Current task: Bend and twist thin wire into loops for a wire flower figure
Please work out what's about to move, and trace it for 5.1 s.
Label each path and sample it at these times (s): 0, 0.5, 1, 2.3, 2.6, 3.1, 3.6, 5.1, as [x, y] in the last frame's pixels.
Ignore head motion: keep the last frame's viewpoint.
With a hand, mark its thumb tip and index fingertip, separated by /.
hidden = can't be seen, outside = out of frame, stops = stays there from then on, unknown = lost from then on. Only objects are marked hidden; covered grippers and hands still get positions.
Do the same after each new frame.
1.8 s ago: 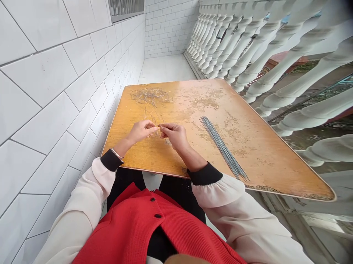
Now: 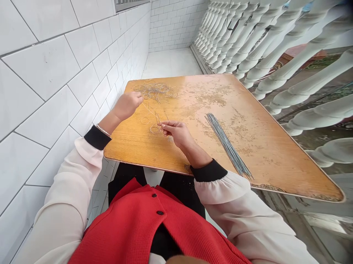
left hand: [137, 101]/[138, 107] [137, 92]/[138, 98] [141, 100]/[143, 101] [137, 101]/[138, 103] [136, 102]/[138, 104] [136, 106]/[138, 105] [132, 107]/[134, 113] [161, 118]/[161, 119]
right hand: [159, 127]/[159, 126] [160, 127]/[160, 127] [159, 127]/[160, 127] [160, 129]/[159, 128] [160, 129]/[159, 129] [159, 130]/[159, 129] [159, 130]/[159, 130] [165, 122]/[166, 120]

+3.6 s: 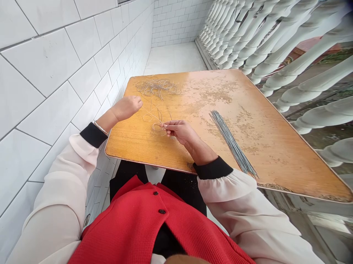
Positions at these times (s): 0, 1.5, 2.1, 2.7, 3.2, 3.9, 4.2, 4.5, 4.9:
looped thin wire figure: [160, 125] [164, 119] [167, 120] [168, 119] [160, 126] stops
left hand: [134, 104]/[136, 110] [163, 115]/[163, 116] [163, 117]/[164, 119] [166, 115]/[165, 119] [151, 100]/[153, 100] [152, 104]/[154, 104] [148, 103]/[151, 107] [148, 104]/[149, 107] [144, 100]/[145, 104]
right hand: [162, 128]/[162, 127] [168, 119]/[169, 117] [168, 115]/[168, 120] [170, 113]/[169, 116] [161, 125]/[162, 126] [159, 128]/[161, 131] stops

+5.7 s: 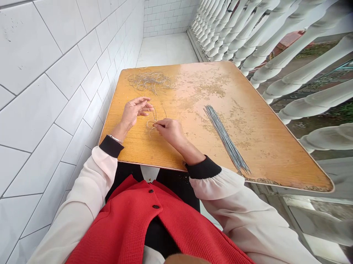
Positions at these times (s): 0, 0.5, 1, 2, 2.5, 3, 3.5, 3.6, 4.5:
looped thin wire figure: [153, 124] [152, 124] [153, 123] [161, 117] stops
left hand: [147, 99]/[150, 101] [146, 97]/[150, 101] [140, 90]/[150, 102] [160, 113]/[159, 116] [158, 107]/[156, 114] [159, 111]/[157, 117] [161, 113]/[160, 117] [162, 113]/[160, 115] [157, 116]/[160, 115]
right hand: [155, 125]/[154, 132] [155, 126]/[155, 133] [155, 124]/[155, 130] [161, 113]/[161, 117] [162, 110]/[162, 115] [159, 112]/[159, 118] [157, 115]/[160, 120] [157, 115]/[161, 120] [160, 112]/[162, 116]

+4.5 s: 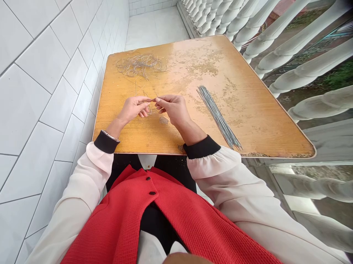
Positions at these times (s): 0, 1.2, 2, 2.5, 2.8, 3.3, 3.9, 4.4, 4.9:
looped thin wire figure: [153, 103] [141, 107] [140, 109] [137, 109] stops
left hand: [149, 103]/[153, 101] [131, 109]/[132, 107] [129, 120]/[131, 112] [129, 114]/[132, 115] [127, 115]/[132, 114] [128, 118]/[132, 124] [130, 110]/[129, 105] [134, 110]/[135, 112] [133, 110]/[135, 110]
right hand: [152, 99]/[154, 103] [141, 112]/[142, 116] [142, 116]/[139, 117] [138, 112]/[136, 111] [136, 114]/[134, 112] [139, 111]/[139, 113] [136, 106]/[139, 101] [137, 103]/[139, 108] [135, 107]/[138, 110]

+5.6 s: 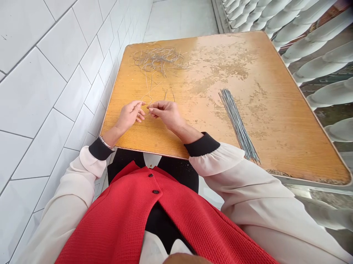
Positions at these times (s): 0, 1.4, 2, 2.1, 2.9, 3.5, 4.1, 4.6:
left hand: [142, 102]/[146, 105] [148, 118]/[146, 102] [143, 108]/[146, 108] [144, 109]/[145, 111] [146, 105]/[146, 106] [146, 106]/[146, 110] [145, 110]/[146, 111] [145, 112]/[147, 113]

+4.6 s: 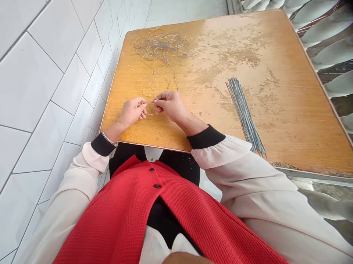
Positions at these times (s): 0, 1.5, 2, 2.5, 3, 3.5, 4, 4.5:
left hand: [147, 104]/[149, 105] [142, 95]/[145, 100] [141, 97]/[145, 101] [143, 102]/[147, 103] [144, 104]/[150, 105] [146, 104]/[152, 106] [148, 102]/[148, 97] [153, 114]/[148, 99]
right hand: [150, 102]/[156, 103] [150, 92]/[152, 99] [147, 101]/[152, 103] [146, 104]/[152, 108] [146, 108]/[151, 110] [146, 104]/[151, 102] [148, 102]/[153, 99] [149, 99]/[155, 99]

